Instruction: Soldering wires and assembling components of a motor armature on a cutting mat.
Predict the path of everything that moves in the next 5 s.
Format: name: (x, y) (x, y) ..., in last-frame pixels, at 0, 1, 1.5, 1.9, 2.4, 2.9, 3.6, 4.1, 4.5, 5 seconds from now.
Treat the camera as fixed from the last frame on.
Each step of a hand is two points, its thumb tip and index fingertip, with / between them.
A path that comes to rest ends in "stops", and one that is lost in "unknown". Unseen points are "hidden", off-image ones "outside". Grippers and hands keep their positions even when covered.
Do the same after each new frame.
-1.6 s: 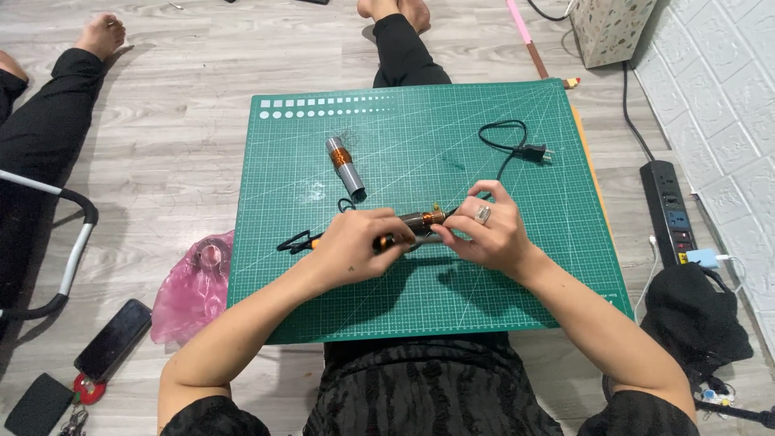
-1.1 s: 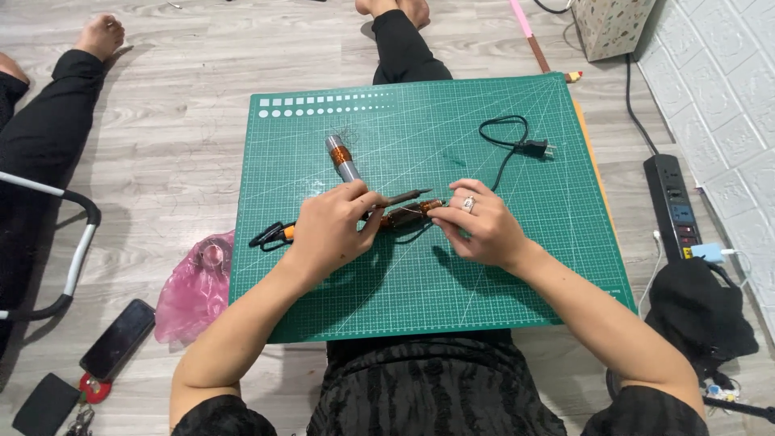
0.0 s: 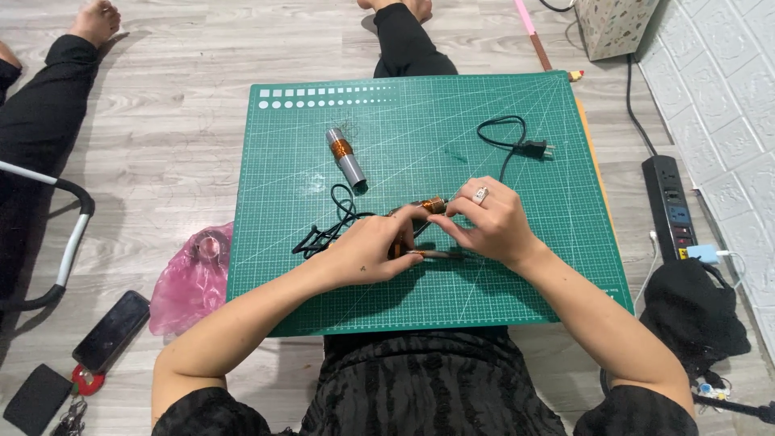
black and orange soldering iron: (397, 251) (382, 228) (393, 256) (378, 235) (370, 218) (391, 257) (370, 225) (370, 213) (389, 257) (377, 244)
motor armature with copper windings: (415, 213) (413, 213) (416, 221) (416, 231) (417, 222) (419, 238) (416, 236) (412, 235) (419, 242) (419, 250)
left hand: (416, 259)/(423, 218) (403, 228)/(405, 226) (413, 267)/(421, 218) (398, 236)/(396, 234) (401, 218)/(403, 214) (415, 271)/(423, 239) (389, 219)/(386, 219) (390, 204)/(396, 205) (413, 267)/(417, 240) (397, 256)/(399, 250)
right hand: (434, 212)/(454, 215) (438, 215)/(421, 215) (430, 218)/(454, 218) (433, 213)/(457, 214) (431, 225)/(420, 228) (427, 228)/(443, 227) (432, 213)/(436, 215) (419, 224)/(421, 232) (423, 221)/(430, 222) (422, 231)/(435, 238)

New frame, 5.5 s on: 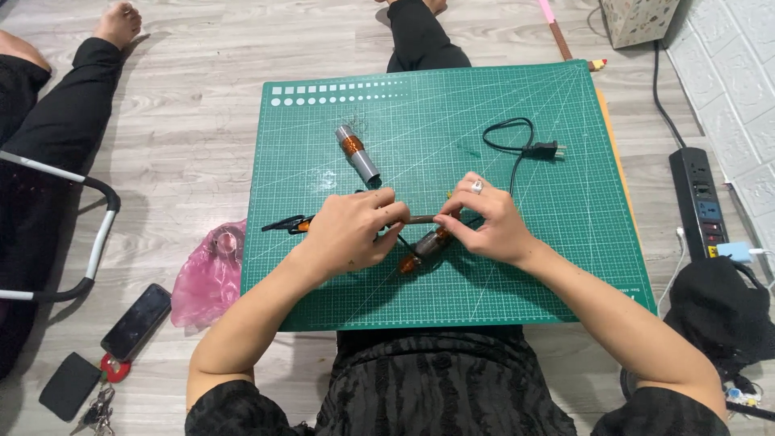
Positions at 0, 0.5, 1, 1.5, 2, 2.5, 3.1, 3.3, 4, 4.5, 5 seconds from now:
black and orange soldering iron: (383, 223) (367, 202) (379, 203) (368, 179) (364, 166) (349, 154) (283, 138) (300, 136) (340, 157) (363, 188) (375, 215)
motor armature with copper windings: (427, 246) (429, 253) (434, 261) (437, 264) (434, 267) (520, 158) (557, 136) (562, 132) (571, 130) (551, 142) (556, 142)
left hand: (398, 224)/(394, 221) (386, 193)/(384, 196) (404, 197)/(402, 188) (378, 165)/(388, 161) (370, 154)/(377, 151) (349, 137)/(359, 137) (258, 116)/(274, 110) (281, 112)/(298, 109) (330, 131)/(345, 129) (371, 160)/(376, 165) (397, 203)/(395, 210)
right hand: (435, 215)/(443, 219) (440, 211)/(435, 213) (432, 219)/(422, 223) (428, 232)/(447, 222) (431, 288)/(427, 265) (545, 147)/(531, 141) (586, 117)/(568, 125) (596, 115)/(575, 123) (606, 115)/(575, 116) (580, 121)/(552, 130) (582, 120)/(560, 124)

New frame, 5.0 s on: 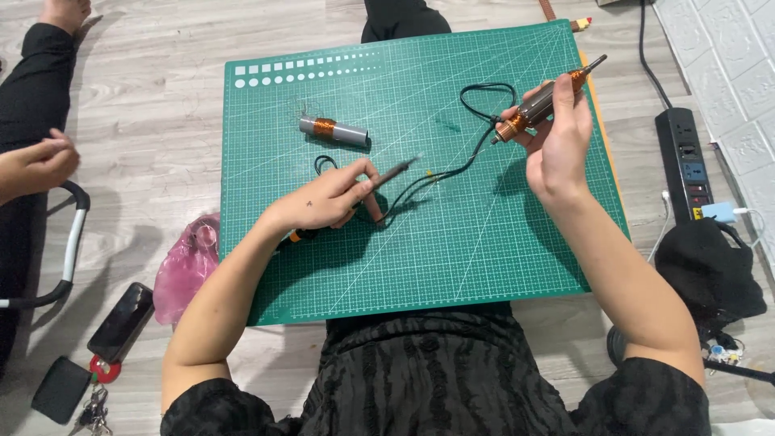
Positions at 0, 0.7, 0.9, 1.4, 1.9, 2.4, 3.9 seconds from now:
black and orange soldering iron: (351, 197) (325, 150) (323, 151) (327, 154) (338, 168) (357, 186) (352, 174)
motor armature with copper windings: (540, 107) (512, 120) (479, 143) (433, 191) (444, 171) (442, 152) (417, 156)
left hand: (373, 183)/(373, 191) (316, 119)/(330, 127) (308, 118)/(325, 126) (316, 121)/(331, 130) (328, 141)/(348, 146) (360, 164)/(373, 171) (385, 168)/(388, 161)
right hand: (568, 80)/(545, 87) (528, 93)/(518, 94) (481, 113)/(478, 122) (422, 172)/(416, 169) (418, 179)/(432, 162) (427, 155)/(429, 131) (435, 153)/(429, 137)

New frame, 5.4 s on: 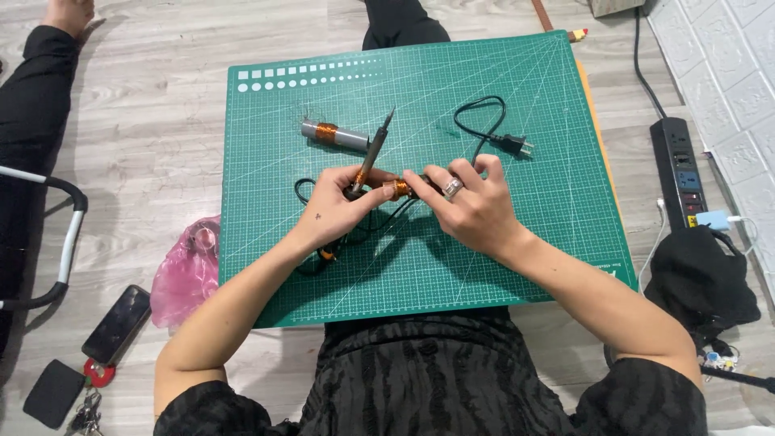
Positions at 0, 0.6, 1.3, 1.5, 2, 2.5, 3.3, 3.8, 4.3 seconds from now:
black and orange soldering iron: (357, 185) (354, 183) (354, 183) (355, 182) (348, 178) (292, 145) (263, 131) (269, 130) (310, 148)
motor armature with copper windings: (426, 185) (422, 183) (425, 184) (423, 186) (457, 155) (509, 124) (522, 130) (504, 153) (494, 171)
left hand: (393, 191)/(395, 175) (393, 193)/(386, 174) (386, 193)/(384, 178) (394, 201)/(386, 177) (378, 189)/(380, 170) (323, 143)/(324, 132) (290, 126)/(293, 116) (296, 125)/(298, 117) (346, 150)/(339, 136)
right hand: (426, 177)/(407, 170) (431, 175)/(409, 170) (437, 174)/(414, 168) (433, 179)/(412, 172) (467, 146)/(444, 139) (517, 119)/(494, 107) (533, 138)/(513, 116) (501, 170)/(496, 135) (487, 180)/(489, 144)

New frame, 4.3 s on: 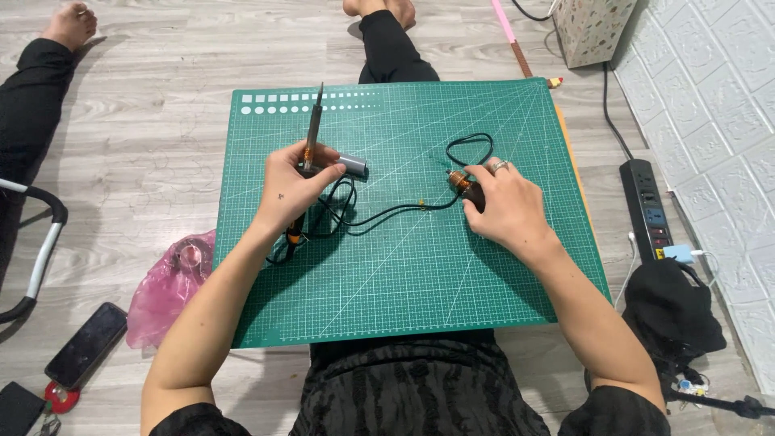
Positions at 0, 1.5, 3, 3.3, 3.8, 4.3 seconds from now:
black and orange soldering iron: (308, 167) (300, 166) (365, 210) (375, 219) (380, 232) (378, 236)
left hand: (341, 171)/(336, 157) (287, 138)/(320, 147) (387, 205)/(391, 198) (394, 214)/(397, 208) (401, 228)/(410, 216) (399, 233)/(400, 228)
right hand: (469, 205)/(471, 172) (485, 175)/(458, 158) (400, 251)/(390, 212) (401, 238)/(397, 212) (401, 234)/(400, 215) (405, 234)/(408, 253)

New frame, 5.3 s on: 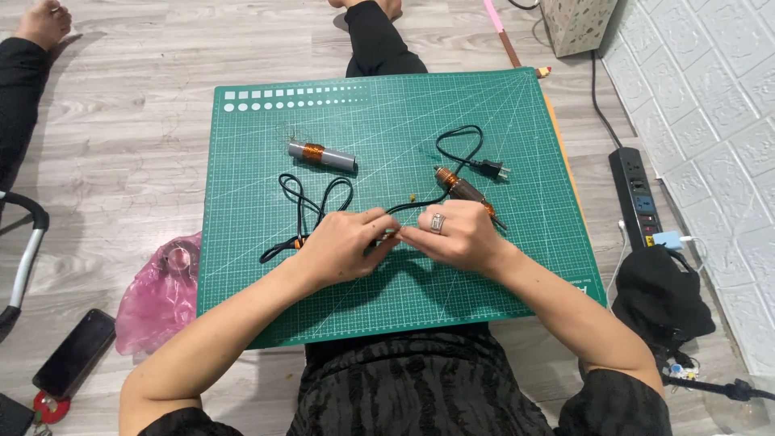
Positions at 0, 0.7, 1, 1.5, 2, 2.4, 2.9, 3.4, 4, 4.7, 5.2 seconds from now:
black and orange soldering iron: (375, 240) (360, 217) (358, 211) (358, 213) (370, 246) (368, 237) (368, 245) (343, 204) (365, 234) (350, 206) (357, 222)
left hand: (393, 239)/(394, 230) (377, 214)/(381, 206) (382, 209)/(382, 198) (376, 206)/(385, 206) (396, 253)/(399, 249) (387, 239)/(390, 234) (390, 253)/(399, 232) (373, 199)/(374, 191) (387, 242)/(387, 236) (370, 200)/(373, 194) (379, 222)/(382, 222)
right hand: (402, 232)/(411, 233) (414, 226)/(389, 226) (412, 225)/(385, 225) (405, 243)/(380, 240) (419, 206)/(396, 206) (408, 230)/(405, 229) (411, 213)/(402, 216) (412, 231)/(391, 231) (410, 229)/(403, 230) (419, 233)/(393, 234) (443, 192)/(419, 180)

